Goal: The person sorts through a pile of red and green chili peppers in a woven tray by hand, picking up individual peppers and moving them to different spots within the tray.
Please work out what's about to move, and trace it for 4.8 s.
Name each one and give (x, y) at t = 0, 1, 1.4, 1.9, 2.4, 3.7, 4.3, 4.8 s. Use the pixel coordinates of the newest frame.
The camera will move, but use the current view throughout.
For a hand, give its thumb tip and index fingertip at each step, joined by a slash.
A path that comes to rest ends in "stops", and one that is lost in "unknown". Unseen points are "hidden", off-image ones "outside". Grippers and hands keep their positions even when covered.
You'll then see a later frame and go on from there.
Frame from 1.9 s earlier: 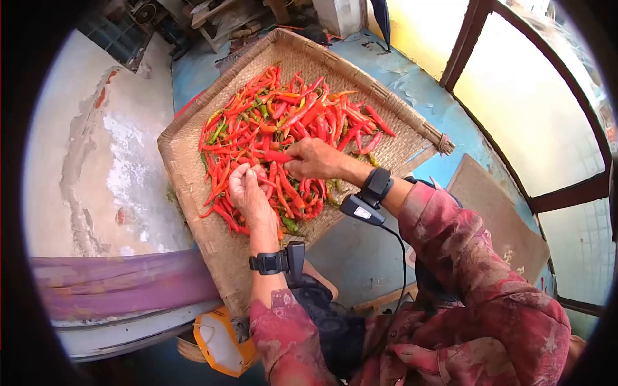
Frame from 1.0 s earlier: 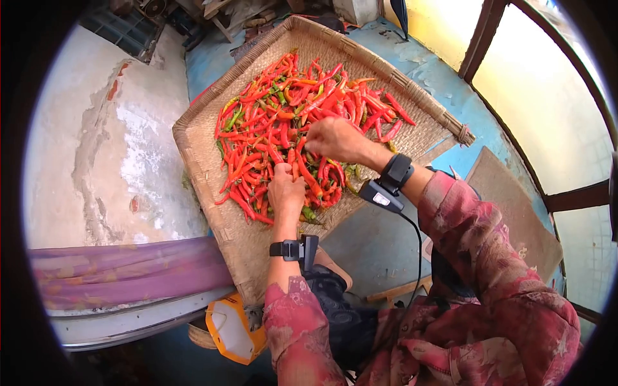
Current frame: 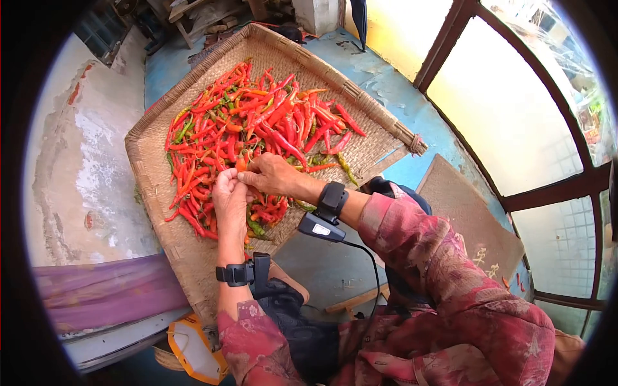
left hand: (244, 174)/(240, 169) (260, 181)/(255, 176) (244, 183)/(230, 183) (253, 189)/(246, 181) (238, 167)/(221, 165) (258, 166)/(256, 162) (198, 182)/(188, 176) (245, 183)/(239, 178)
right hand: (244, 178)/(254, 179) (250, 171)/(263, 166) (253, 148)/(254, 146) (262, 179)/(270, 172) (275, 119)/(276, 108) (256, 158)/(258, 154) (269, 135)/(270, 127) (259, 160)/(256, 150)

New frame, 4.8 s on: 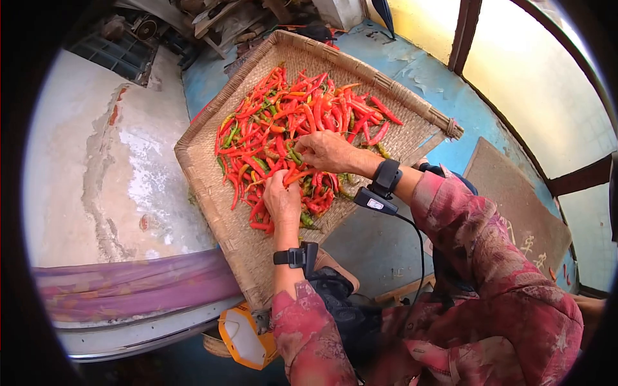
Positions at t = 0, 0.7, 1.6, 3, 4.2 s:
large curved orange chili pepper: hidden (288, 143) (301, 141) hidden hidden
left hand: (292, 178)/(286, 174) (282, 180)/(266, 167) (269, 175)/(252, 163) (253, 171)/(259, 167) (258, 174)/(257, 166)
right hand: (302, 157)/(298, 148) (302, 137)/(306, 135) (284, 171)/(292, 166) (283, 172)/(287, 163) (276, 160)/(275, 143)

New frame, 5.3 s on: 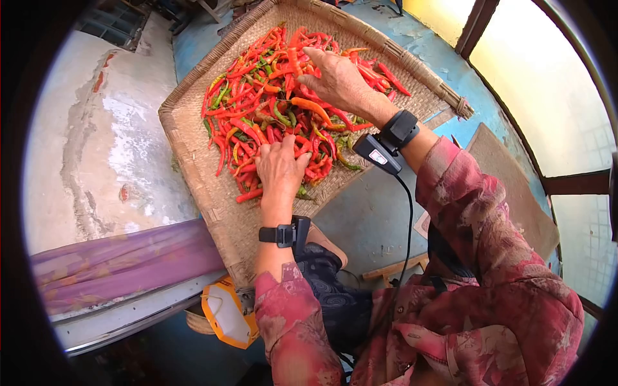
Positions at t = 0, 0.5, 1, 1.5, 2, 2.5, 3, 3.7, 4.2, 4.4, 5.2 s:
pale orange-red chili pepper: hidden (254, 140) (267, 82) hidden hidden hidden hidden hidden hidden hidden hidden
small orange-red chili pepper: hidden (238, 141) (220, 145) (278, 109) hidden hidden hidden hidden hidden hidden hidden
green chili pepper: hidden hidden hidden hidden hidden hidden hidden hidden (271, 129) (273, 75) (291, 61)
left hand: (304, 154)/(293, 138) (243, 137)/(242, 134) (219, 150)/(226, 150) (280, 147)/(287, 152) (238, 161)/(233, 160) (267, 159)/(265, 157) (223, 168)/(228, 165) (283, 151)/(267, 154) (265, 157)/(260, 148) (254, 172)/(244, 159) (244, 154)/(250, 155)
right hand: (301, 78)/(304, 65) (272, 145)/(276, 137) (267, 105)/(276, 108) (277, 124)/(281, 123) (272, 119)/(270, 111) (254, 158)/(260, 158) (265, 95)/(266, 78) (271, 102)/(274, 76) (275, 132)/(283, 129) (280, 68)/(278, 75) (269, 164)/(269, 153)

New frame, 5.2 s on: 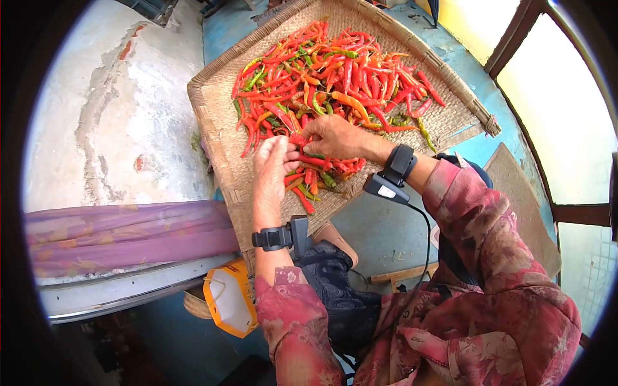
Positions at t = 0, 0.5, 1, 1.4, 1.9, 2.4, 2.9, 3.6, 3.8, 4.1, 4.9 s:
curved orange chili pepper with yellow tip: hidden hidden (272, 127) (284, 128) (296, 131) (256, 137) (305, 105) hidden hidden hidden hidden
large red chili pepper: hidden hidden hidden hidden hidden (302, 129) (302, 130) (264, 142) (270, 141) (279, 134) (308, 104)
left hand: (282, 137)/(287, 139) (288, 159)/(274, 145) (279, 132)/(271, 121) (281, 128)/(280, 126) (296, 130)/(299, 126) (254, 139)/(263, 136) (295, 140)/(287, 128) (252, 131)/(253, 127) (260, 131)/(262, 126) (271, 124)/(281, 125) (299, 136)/(298, 131)
right hand: (306, 151)/(307, 140) (317, 101)/(318, 92) (298, 135)/(299, 128) (311, 141)/(313, 136) (306, 122)/(293, 104) (331, 84)/(332, 63) (319, 107)/(322, 102) (310, 125)/(305, 117) (295, 141)/(298, 133) (301, 140)/(301, 129) (326, 114)/(324, 107)

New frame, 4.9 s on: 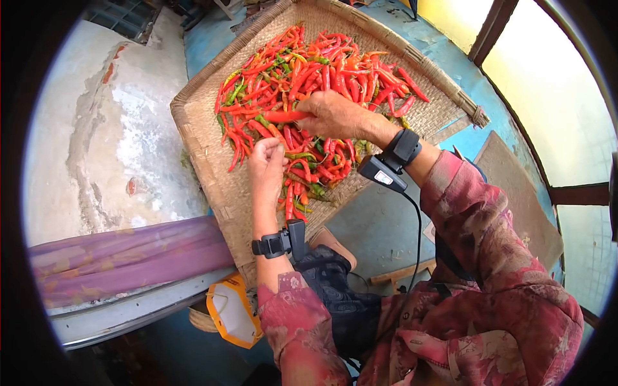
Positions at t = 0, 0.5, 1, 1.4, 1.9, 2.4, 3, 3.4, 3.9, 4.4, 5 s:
pinkish-red chili pepper: hidden hidden (260, 154) (276, 106) hidden hidden hidden hidden hidden hidden hidden
tapered orange chili pepper: hidden hidden hidden hidden (258, 128) (251, 129) (290, 137) (276, 147) (272, 151) (288, 119) hidden
short red chili pepper: hidden hidden hidden hidden hidden (319, 97) (319, 69) hidden hidden hidden hidden
left hand: (281, 148)/(280, 143) (290, 180)/(292, 161) (248, 148)/(252, 151) (235, 154)/(237, 156) (286, 138)/(249, 128) (252, 120)/(241, 108) (295, 128)/(287, 109) (278, 137)/(276, 125) (268, 140)/(269, 134) (283, 144)/(277, 128) (285, 167)/(271, 154)
right hand: (304, 124)/(302, 118) (315, 117)/(309, 111) (286, 153)/(279, 142) (287, 123)/(286, 110) (305, 103)/(301, 92) (325, 104)/(321, 97) (312, 79)/(308, 87) (302, 96)/(310, 90) (306, 81)/(316, 75) (304, 135)/(308, 126) (312, 100)/(307, 96)

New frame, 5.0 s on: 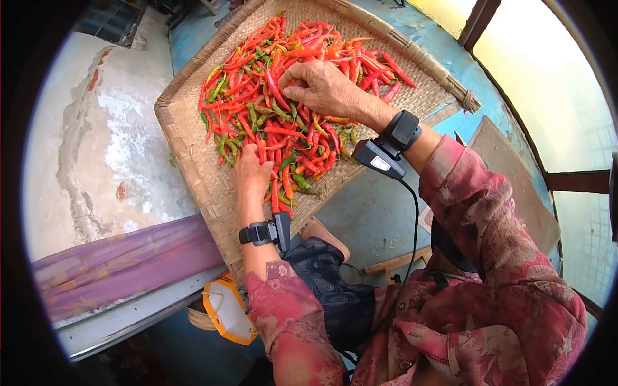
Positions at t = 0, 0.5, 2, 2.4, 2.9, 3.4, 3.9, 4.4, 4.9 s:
slender red chili pepper: hidden hidden (235, 150) (264, 126) hidden hidden hidden hidden hidden
red chili pepper: hidden hidden hidden hidden (253, 166) (281, 80) hidden hidden hidden
red chili pepper: hidden hidden hidden hidden hidden hidden (264, 142) (276, 115) hidden
left hand: (268, 161)/(254, 149) (263, 131)/(259, 121) (246, 144)/(253, 149) (273, 157)/(269, 157) (261, 179)/(256, 180) (265, 143)/(266, 143) (258, 150)/(255, 151) (286, 141)/(280, 140) (253, 120)/(257, 129)
right hand: (289, 91)/(284, 87) (274, 152)/(275, 137) (283, 67)/(297, 65) (286, 136)/(280, 124) (280, 131)/(276, 120) (289, 94)/(287, 82) (289, 108)/(282, 100) (283, 120)/(284, 115) (286, 100)/(286, 90)

